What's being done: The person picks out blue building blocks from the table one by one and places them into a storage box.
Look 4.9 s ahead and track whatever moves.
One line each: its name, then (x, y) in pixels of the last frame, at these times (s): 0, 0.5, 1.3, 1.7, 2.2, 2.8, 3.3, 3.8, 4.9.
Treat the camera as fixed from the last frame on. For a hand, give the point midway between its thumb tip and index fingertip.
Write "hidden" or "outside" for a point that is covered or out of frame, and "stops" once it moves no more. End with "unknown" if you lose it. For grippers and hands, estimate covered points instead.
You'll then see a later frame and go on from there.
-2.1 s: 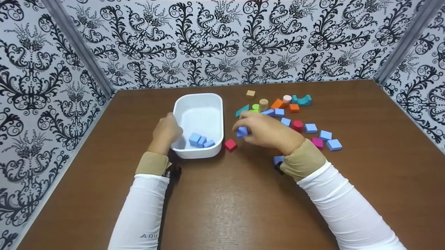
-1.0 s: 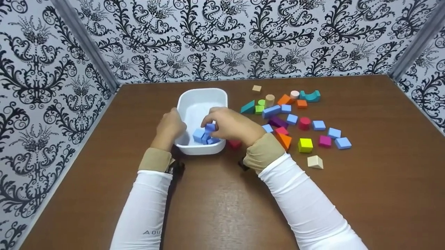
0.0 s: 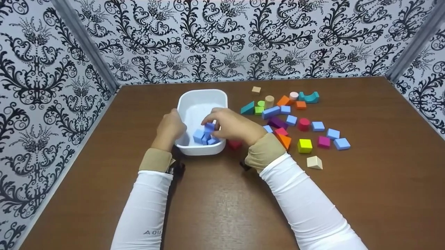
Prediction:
small blue square block: (291, 120) (291, 120) (291, 120) (291, 120) (291, 120) (290, 120) (289, 119) (281, 121) (262, 118)
right hand: (208, 132) (209, 133) (217, 121) (242, 112) (273, 110) (282, 122) (287, 123) (278, 123) (260, 122)

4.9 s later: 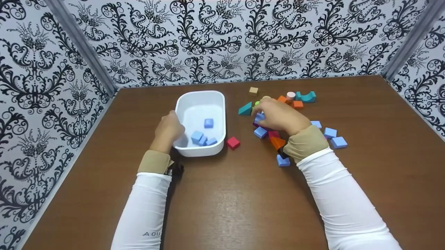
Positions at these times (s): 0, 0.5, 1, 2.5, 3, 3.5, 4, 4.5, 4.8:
small blue square block: (259, 118) (246, 121) (236, 125) (223, 128) (220, 130) (216, 134) (216, 135) (219, 132) (219, 132)
right hand: (257, 122) (243, 122) (233, 128) (219, 132) (217, 135) stops

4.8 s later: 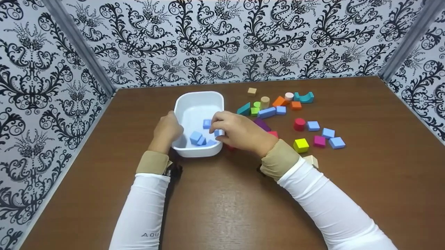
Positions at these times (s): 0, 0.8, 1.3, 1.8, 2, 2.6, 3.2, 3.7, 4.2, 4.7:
small blue square block: (260, 132) (260, 132) (260, 132) (256, 133) (254, 135) (252, 132) (249, 123) (245, 118) (235, 117) (227, 121)
right hand: (215, 138) (240, 108) (257, 122) (256, 136) (255, 138) (252, 134) (248, 126) (243, 121) (232, 120) (223, 123)

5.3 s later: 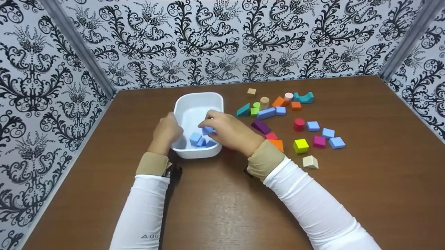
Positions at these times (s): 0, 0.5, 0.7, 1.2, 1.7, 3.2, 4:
right hand: (205, 133) (203, 139) (202, 139) (202, 139) (203, 138) (231, 115) (262, 111)

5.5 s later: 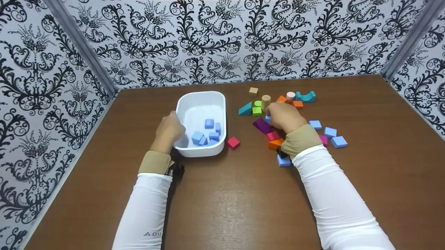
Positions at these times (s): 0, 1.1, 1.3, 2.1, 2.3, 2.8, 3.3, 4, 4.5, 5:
long blue rectangular block: (268, 119) (245, 121) (241, 122) (231, 125) (231, 123) (218, 130) (208, 137) (210, 138) (213, 137) (215, 133)
right hand: (271, 122) (246, 123) (243, 124) (231, 127) (230, 125) (216, 134) (207, 141) (210, 140) (211, 139) (215, 133)

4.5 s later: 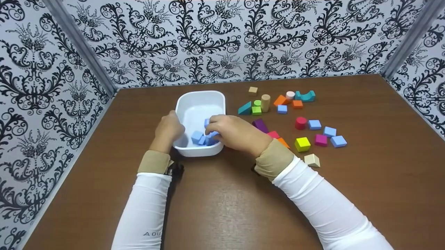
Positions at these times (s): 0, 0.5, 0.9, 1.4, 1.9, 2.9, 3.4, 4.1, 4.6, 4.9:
small blue square block: (282, 109) (282, 109) (282, 109) (282, 109) (282, 109) (280, 113) (280, 116) (281, 110) (277, 105) (271, 105)
right hand: (211, 139) (214, 133) (225, 118) (254, 95) (278, 105) (276, 118) (281, 119) (280, 112) (275, 109) (268, 110)

